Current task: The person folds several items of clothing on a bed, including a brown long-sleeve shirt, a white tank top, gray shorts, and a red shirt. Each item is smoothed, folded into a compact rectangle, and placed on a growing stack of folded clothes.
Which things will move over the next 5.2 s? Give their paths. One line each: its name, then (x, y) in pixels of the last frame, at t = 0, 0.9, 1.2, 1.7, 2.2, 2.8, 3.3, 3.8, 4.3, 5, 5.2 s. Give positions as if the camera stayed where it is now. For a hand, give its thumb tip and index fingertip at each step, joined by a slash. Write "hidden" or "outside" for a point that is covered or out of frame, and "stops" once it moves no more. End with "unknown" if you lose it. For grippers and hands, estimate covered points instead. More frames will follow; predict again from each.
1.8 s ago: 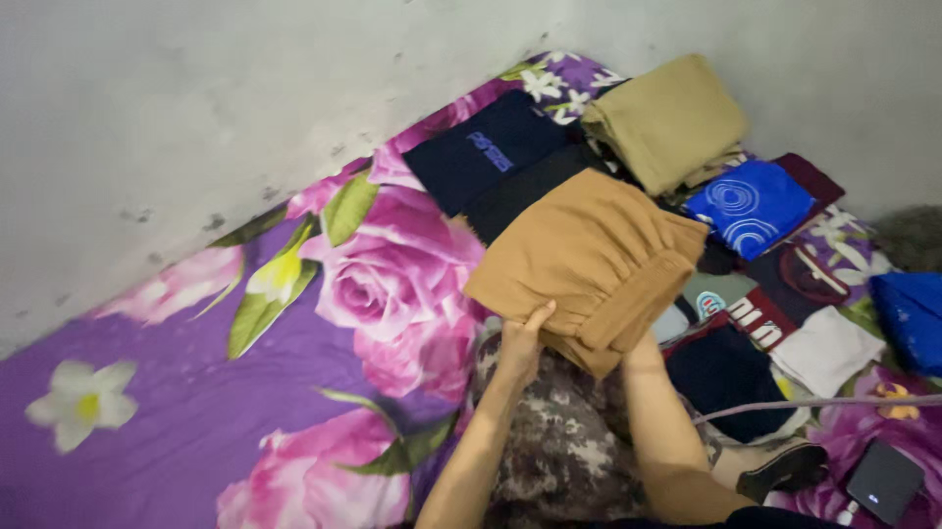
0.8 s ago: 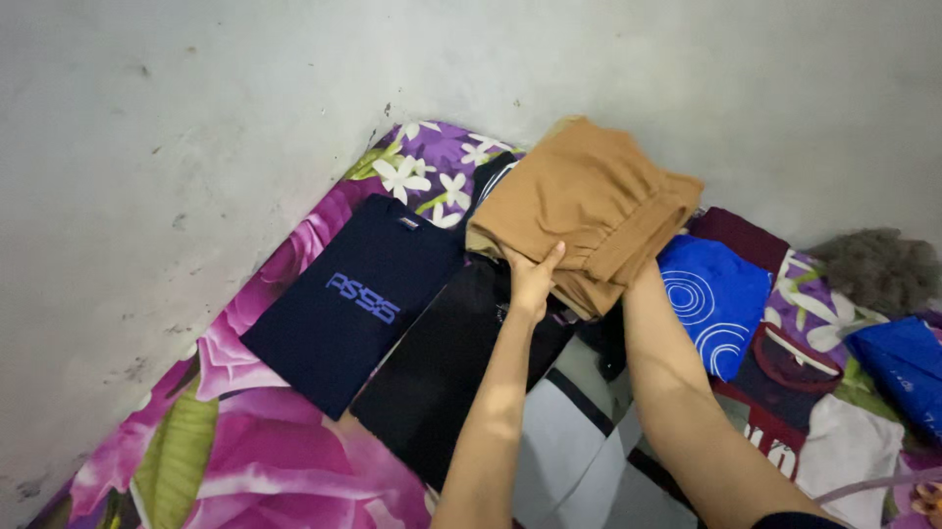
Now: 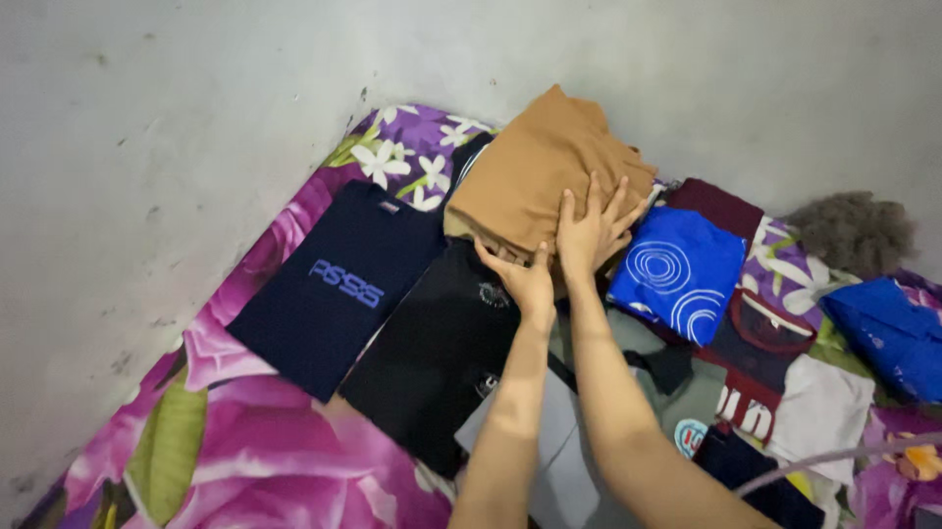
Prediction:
folded brown garment: (551, 173) (536, 285) hidden hidden hidden hidden hidden hidden hidden hidden hidden
left hand: (544, 246)/(475, 236) outside outside outside unknown
right hand: (565, 198)/(593, 178) (348, 389)/(345, 376) outside outside unknown

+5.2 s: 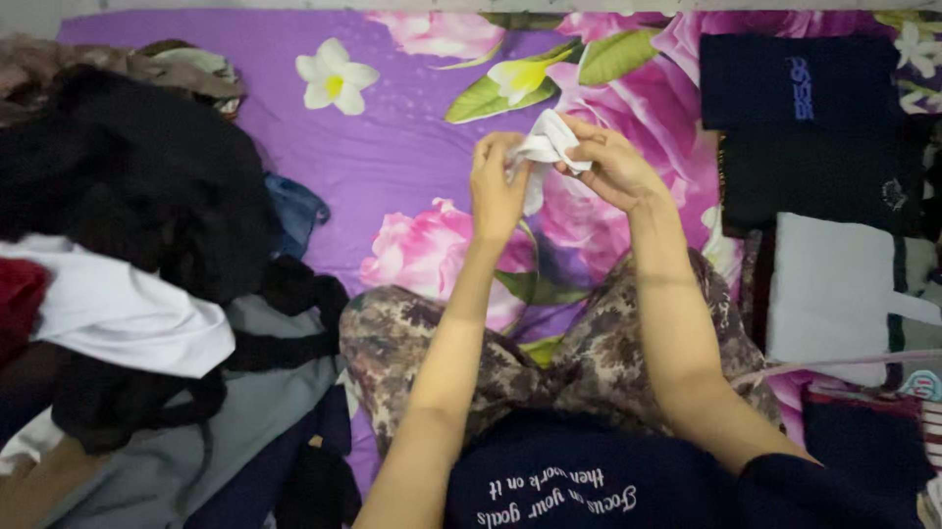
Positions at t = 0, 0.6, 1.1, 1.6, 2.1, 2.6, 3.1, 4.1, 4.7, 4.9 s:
small white tank top: (548, 147) (547, 133) (517, 172) (540, 173) (546, 169) (539, 161) (527, 178) (549, 192) (558, 220) (532, 219)
left hand: (530, 163)/(521, 145) (515, 139)/(527, 120) (519, 217)/(520, 208) (507, 214)/(509, 208) (545, 227)/(538, 211) (551, 187)/(549, 186) (523, 212)/(520, 203) (502, 163)/(515, 163) (611, 242)/(608, 226) (481, 186)/(482, 184)
right hand: (569, 153)/(548, 124) (593, 107)/(590, 104) (549, 210)/(548, 199) (601, 187)/(603, 178) (557, 211)/(556, 209) (569, 189)/(568, 188) (543, 207)/(534, 185) (610, 137)/(602, 135) (524, 201)/(515, 199) (537, 208)/(527, 205)

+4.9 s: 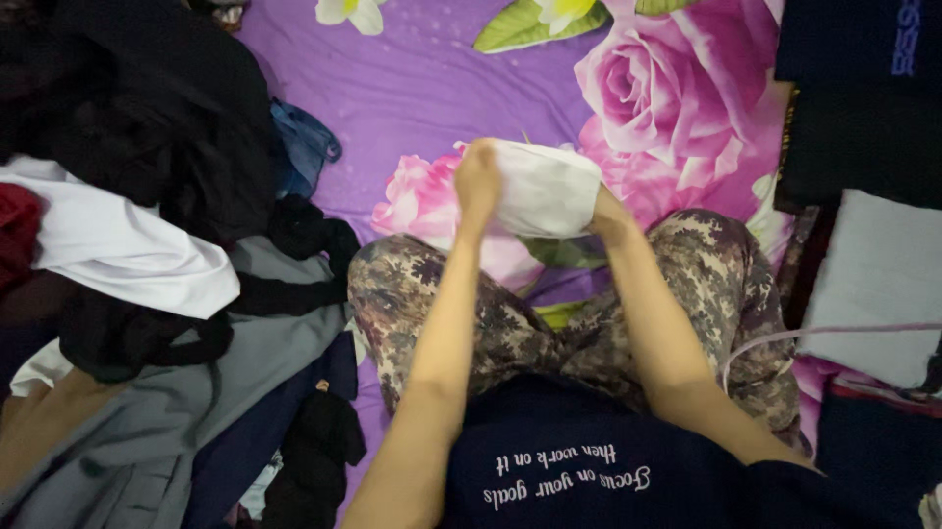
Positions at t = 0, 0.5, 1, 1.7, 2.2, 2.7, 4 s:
small white tank top: (542, 188) (553, 169) (627, 159) (576, 140) (624, 129) (630, 141) (444, 21)
left hand: (488, 150)/(491, 146) (519, 135)/(523, 123) (578, 227)/(579, 222) (459, 92)/(464, 88) (500, 111)/(497, 95) (603, 159)/(597, 124) (432, 106)/(434, 93)
right hand: (546, 182)/(536, 178) (590, 138)/(602, 98) (666, 47)/(661, 58) (665, 101)/(675, 108) (700, 48)/(706, 57) (701, 71)/(710, 66) outside

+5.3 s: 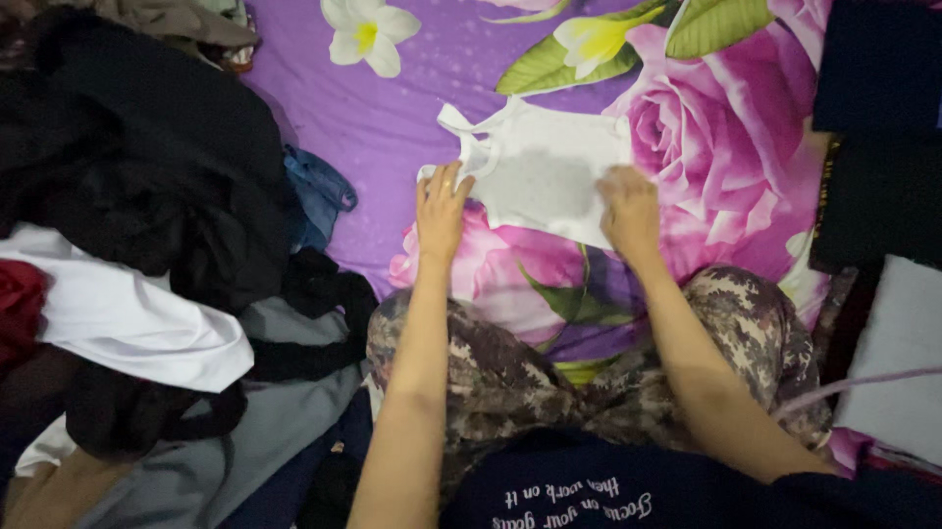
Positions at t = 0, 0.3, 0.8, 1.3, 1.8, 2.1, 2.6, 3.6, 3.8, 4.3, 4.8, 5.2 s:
small white tank top: (542, 169) (548, 161) (538, 157) (550, 165) (586, 163) (586, 168) (597, 168) (595, 146) (595, 144) (589, 136) (586, 133) (623, 212)
left hand: (456, 198)/(466, 174) (438, 185)/(443, 167) (416, 166)/(410, 159) (447, 188)/(438, 182) (631, 210)/(629, 193) (630, 233)/(627, 207) (548, 215)/(552, 198) (550, 191)/(562, 162) (550, 148)/(550, 142) (552, 132)/(534, 126) (554, 125)/(546, 130) (595, 190)/(631, 208)
right hand: (612, 201)/(600, 176) (597, 239)/(596, 221) (578, 185)/(576, 178) (453, 124)/(453, 108) (625, 118)/(615, 109) (641, 129)/(632, 120) (606, 228)/(597, 195) (616, 194)/(603, 161) (617, 154)/(615, 143) (621, 117)/(637, 113) (577, 160)/(572, 126) (630, 227)/(617, 201)

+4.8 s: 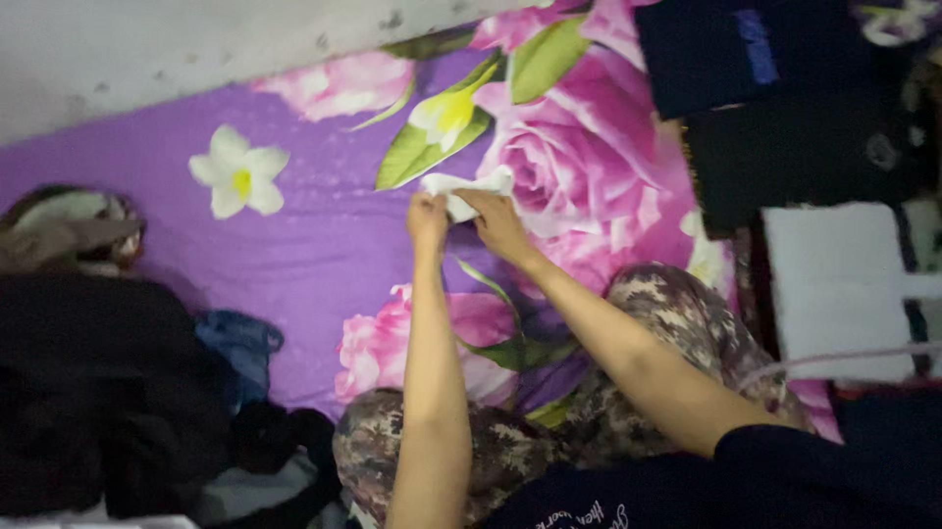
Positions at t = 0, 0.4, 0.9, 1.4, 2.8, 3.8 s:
small white tank top: (467, 191) (521, 260) (577, 291) (874, 367) outside outside
left hand: (441, 188)/(436, 194) (493, 243)/(532, 245) (551, 285)/(562, 264) (783, 345)/(789, 320) outside (925, 341)/(928, 328)
right hand: (471, 215)/(453, 188) (539, 263)/(517, 244) (602, 298)/(562, 289) outside/(897, 315) outside outside

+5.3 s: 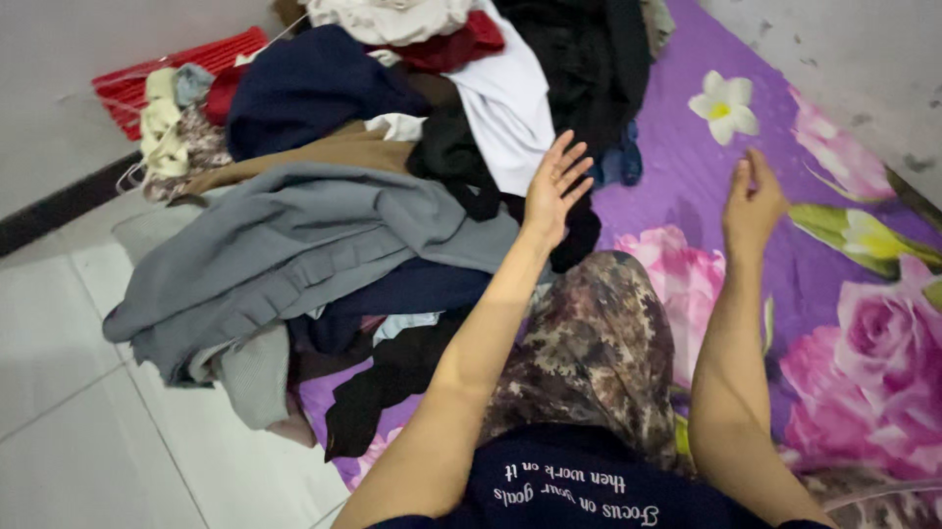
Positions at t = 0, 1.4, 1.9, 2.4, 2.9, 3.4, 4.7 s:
gray ruffled garment: (294, 257) (593, 185) (806, 264) (856, 312) (845, 298) (843, 283) (792, 326)
left hand: (552, 155)/(569, 136) (527, 224)/(534, 183) (659, 217)/(666, 201) (713, 220)/(703, 207) (696, 222)/(692, 201) (738, 173)/(742, 168) (707, 216)/(706, 229)
right hand: (744, 166)/(752, 151) (711, 148)/(726, 116) outside outside (754, 325)/(750, 308) (685, 317)/(718, 287) (916, 396)/(924, 393)

